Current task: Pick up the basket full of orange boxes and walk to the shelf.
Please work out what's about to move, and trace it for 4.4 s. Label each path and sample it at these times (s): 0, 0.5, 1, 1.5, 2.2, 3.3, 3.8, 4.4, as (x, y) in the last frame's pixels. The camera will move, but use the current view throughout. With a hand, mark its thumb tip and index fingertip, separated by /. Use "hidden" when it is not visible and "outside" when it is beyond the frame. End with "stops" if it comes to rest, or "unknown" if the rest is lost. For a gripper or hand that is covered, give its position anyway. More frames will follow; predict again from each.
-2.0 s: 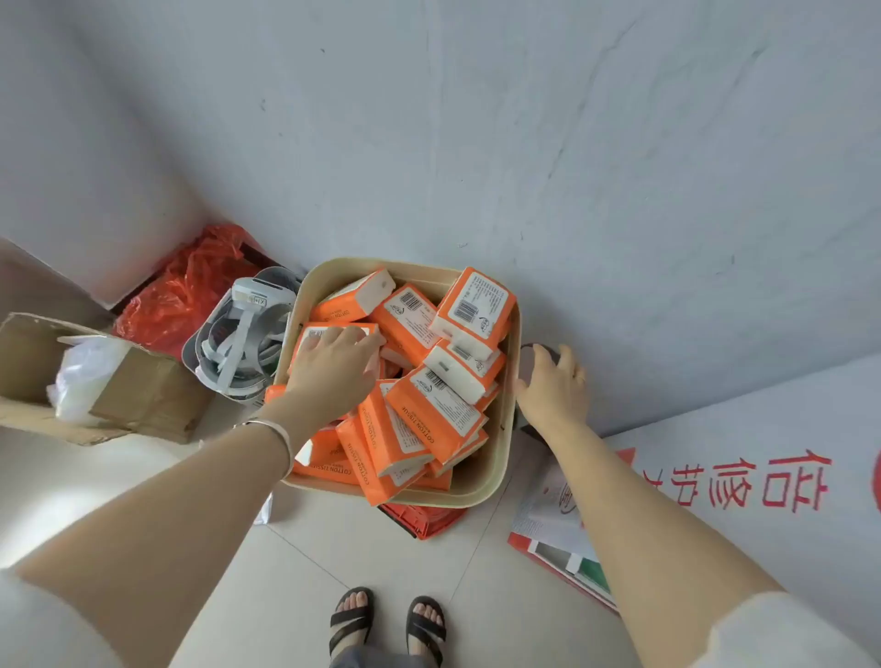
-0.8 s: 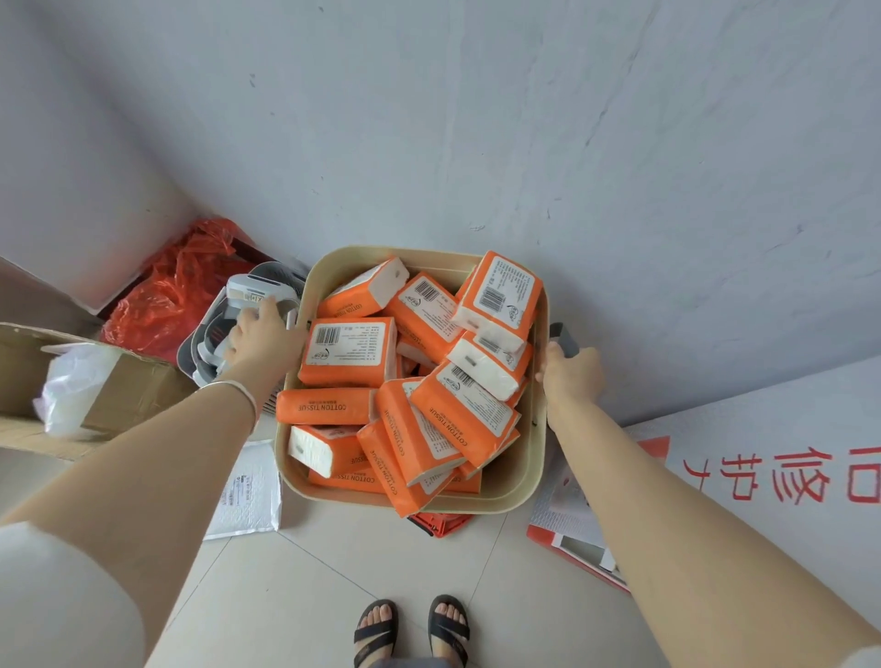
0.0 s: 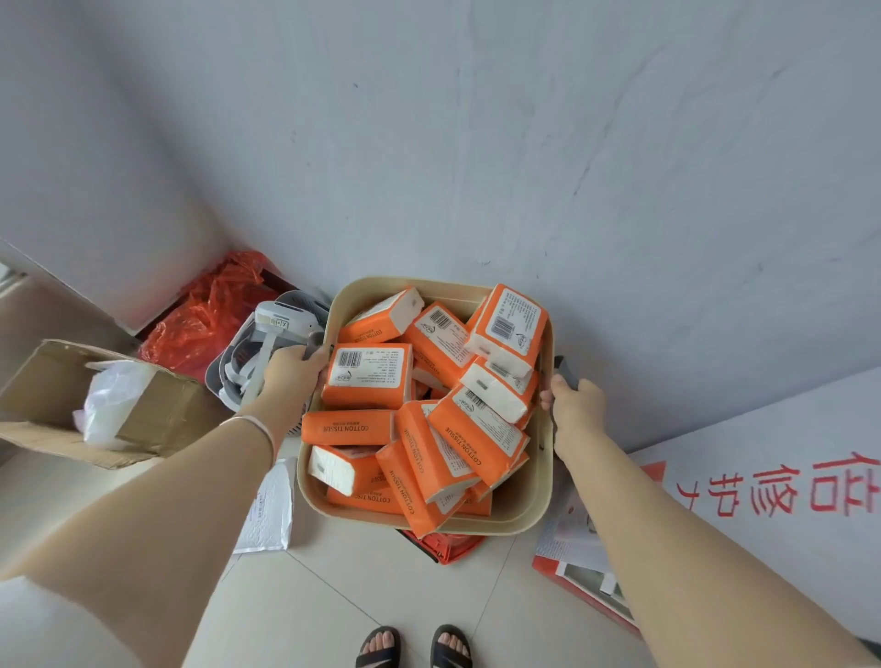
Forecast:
beige plastic basket: (429, 406) (432, 449) outside hidden hidden hidden hidden hidden
left hand: (322, 347)/(321, 373) (281, 333)/(287, 375) (48, 423)/(49, 520) outside unknown
right hand: (559, 375)/(552, 383) (602, 380)/(590, 399) (772, 574)/(720, 565) outside unknown

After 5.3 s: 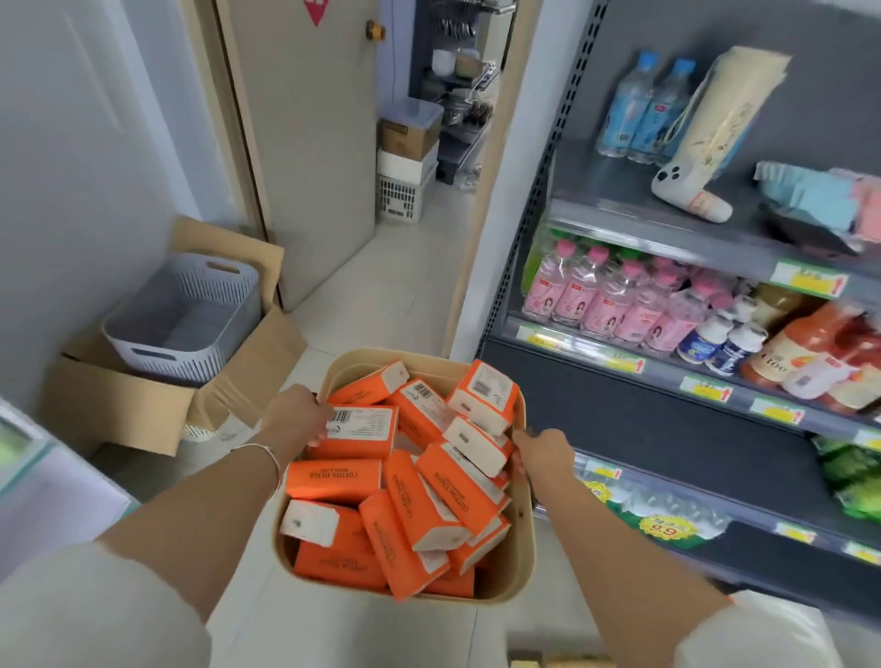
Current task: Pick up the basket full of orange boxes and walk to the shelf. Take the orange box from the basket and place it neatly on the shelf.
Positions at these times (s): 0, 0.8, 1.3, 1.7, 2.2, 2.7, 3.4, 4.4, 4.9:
beige plastic basket: (410, 475) (369, 423) (401, 461) (432, 455) (442, 480) (414, 525) (415, 532) (450, 532) (455, 529)
left hand: (323, 408)/(323, 426) (276, 403)/(285, 420) (308, 457)/(320, 480) (352, 463)/(371, 480) (373, 510)/(394, 522) (353, 564)/(369, 577) (367, 561)/(376, 569) (413, 560)/(412, 567) (458, 501)/(450, 499)
right hand: (519, 431)/(519, 449) (429, 351)/(435, 362) (445, 374)/(453, 384) (462, 367)/(471, 380) (457, 389)/(464, 402) (443, 448)/(448, 456) (441, 467)/(440, 473) (472, 471)/(473, 468) (480, 471)/(475, 466)

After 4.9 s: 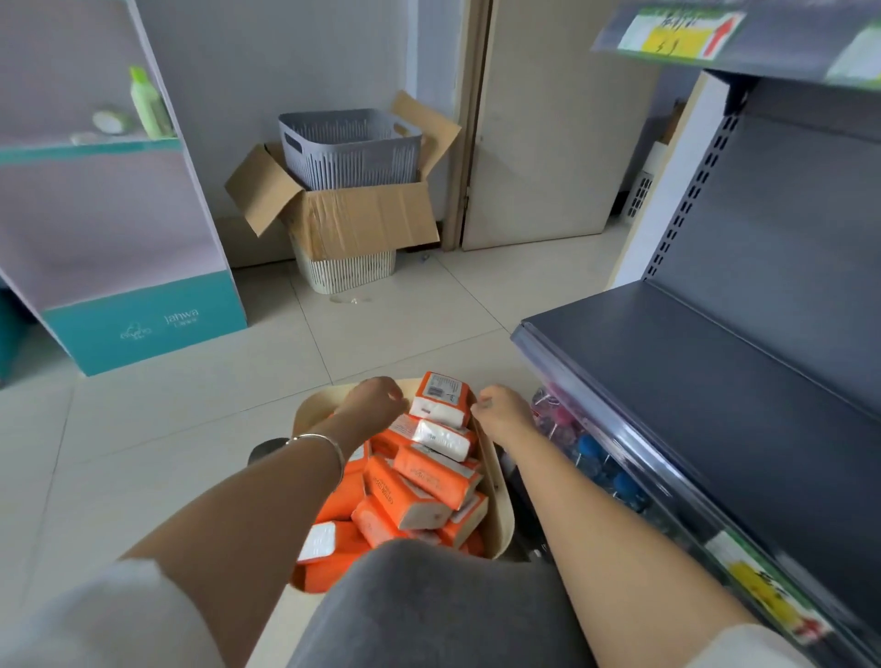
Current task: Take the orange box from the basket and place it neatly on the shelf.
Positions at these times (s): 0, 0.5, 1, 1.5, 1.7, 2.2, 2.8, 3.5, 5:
orange tissue pack: (442, 397) (436, 413) (452, 389) (525, 355) (561, 356) (668, 353) (741, 326) (753, 321) (755, 317)
orange tissue pack: (440, 438) (440, 438) (440, 438) (440, 438) (440, 438) (440, 438) hidden hidden (462, 452)
left hand: (403, 399)/(400, 396) (442, 392)/(423, 396) (434, 363)/(428, 371) (492, 301)/(504, 324) (547, 335)/(541, 335) (633, 340)/(617, 318) (681, 327)/(683, 312) (646, 334)/(655, 329) (471, 453)/(465, 422)
right hand: (477, 401)/(479, 400) (490, 400)/(489, 390) (475, 397)/(493, 348) (536, 384)/(556, 361) (572, 374)/(604, 346) (709, 371)/(734, 354) (781, 328)/(804, 318) (780, 345)/(805, 340) (489, 436)/(486, 429)

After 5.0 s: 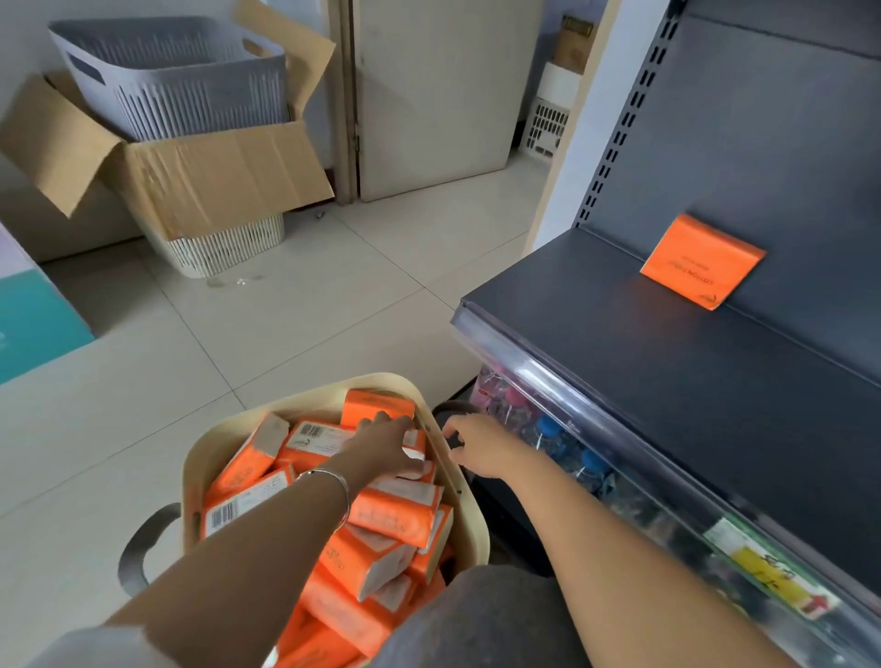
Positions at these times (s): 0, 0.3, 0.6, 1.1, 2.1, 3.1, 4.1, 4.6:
orange tissue pack: (407, 446) (407, 437) (405, 433) (457, 432) (462, 408) (701, 305) (681, 269) (696, 259)
orange tissue pack: (395, 507) (395, 507) (395, 507) (394, 505) (389, 436) (602, 309) (631, 295) (645, 291)
left hand: (426, 466)/(410, 426) (430, 435)/(407, 423) (407, 403)/(410, 410) (397, 502)/(405, 485) (373, 442)/(393, 410) (601, 313)/(615, 265) (634, 295)/(640, 252) (638, 280)/(652, 237)
right hand: (445, 448)/(439, 436) (450, 445)/(444, 425) (432, 454)/(432, 402) (474, 446)/(484, 424) (479, 422)/(494, 392) (737, 330)/(764, 292) (727, 269)/(744, 249) (676, 297)/(700, 270)

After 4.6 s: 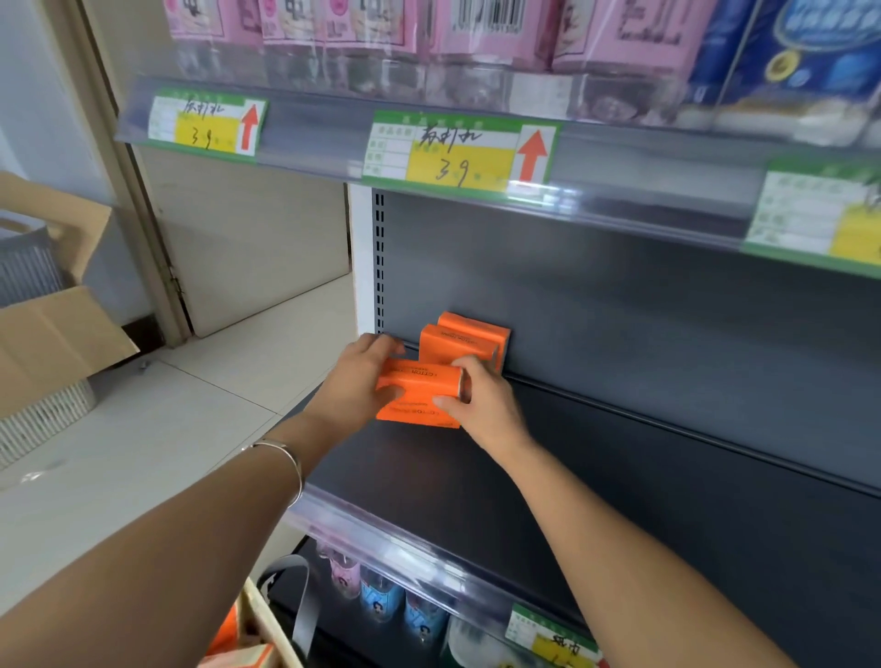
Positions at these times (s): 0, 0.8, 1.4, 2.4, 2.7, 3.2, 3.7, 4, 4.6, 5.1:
orange tissue pack: (420, 393) (444, 374) stops
orange tissue pack: outside outside outside outside outside outside outside (165, 649) (246, 479) (421, 416)
orange tissue pack: outside outside outside outside outside outside (97, 666) (86, 615) (108, 494) (304, 441)
left hand: (396, 392)/(398, 351) (364, 416)/(369, 392) (181, 578)/(196, 549) outside outside outside/(100, 662) outside/(64, 666) (62, 657)/(56, 621) (45, 554)/(57, 490) (259, 462)/(273, 414)
right hand: (435, 397)/(451, 366) (469, 378)/(491, 348) (347, 500)/(352, 460) outside outside/(204, 667) outside outside/(216, 664) (200, 647)/(200, 609) (286, 499)/(288, 450) (449, 417)/(450, 380)

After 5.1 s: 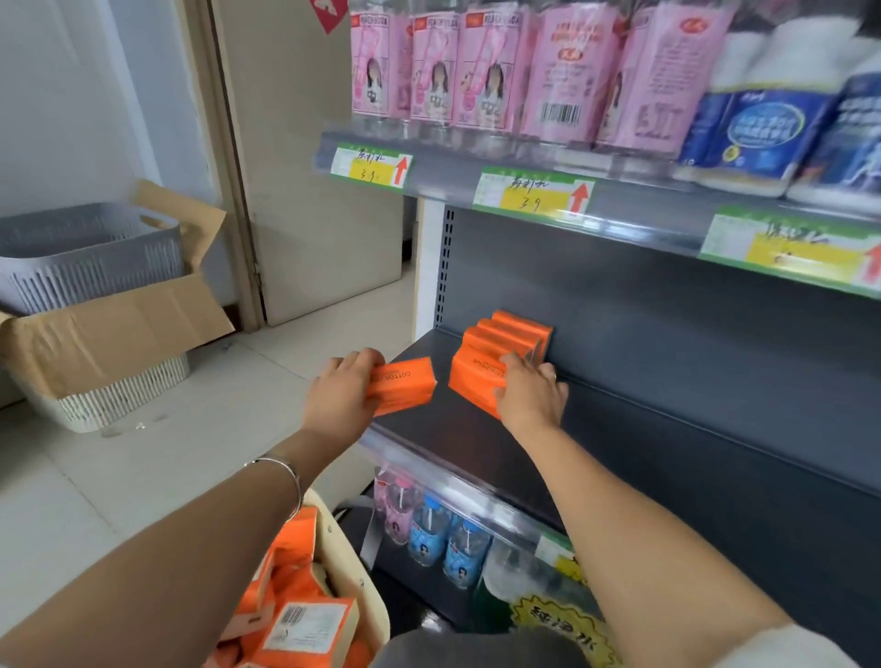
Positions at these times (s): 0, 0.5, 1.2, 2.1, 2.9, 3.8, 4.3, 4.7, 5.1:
orange tissue pack: (480, 381) (482, 368) (485, 353) (491, 355) (486, 371) stops
orange tissue pack: (396, 387) (438, 379) (471, 381) (481, 384) stops
orange tissue pack: outside outside outside outside outside outside outside (275, 586) (405, 417)
orange tissue pack: outside outside outside outside outside outside outside (203, 547) (302, 410)
left hand: (367, 396)/(377, 365) (418, 376)/(431, 347) (462, 374)/(451, 321) (464, 379)/(453, 341) (206, 546)/(222, 532) outside/(196, 661) outside/(187, 622) (206, 549)/(197, 512) (296, 414)/(290, 375)
right hand: (502, 383)/(505, 357) (496, 356)/(501, 335) (510, 350)/(524, 336) (506, 359)/(522, 340) (317, 521)/(316, 509) (265, 657)/(266, 632) outside/(252, 667) (298, 578)/(294, 546) (422, 409)/(420, 376)

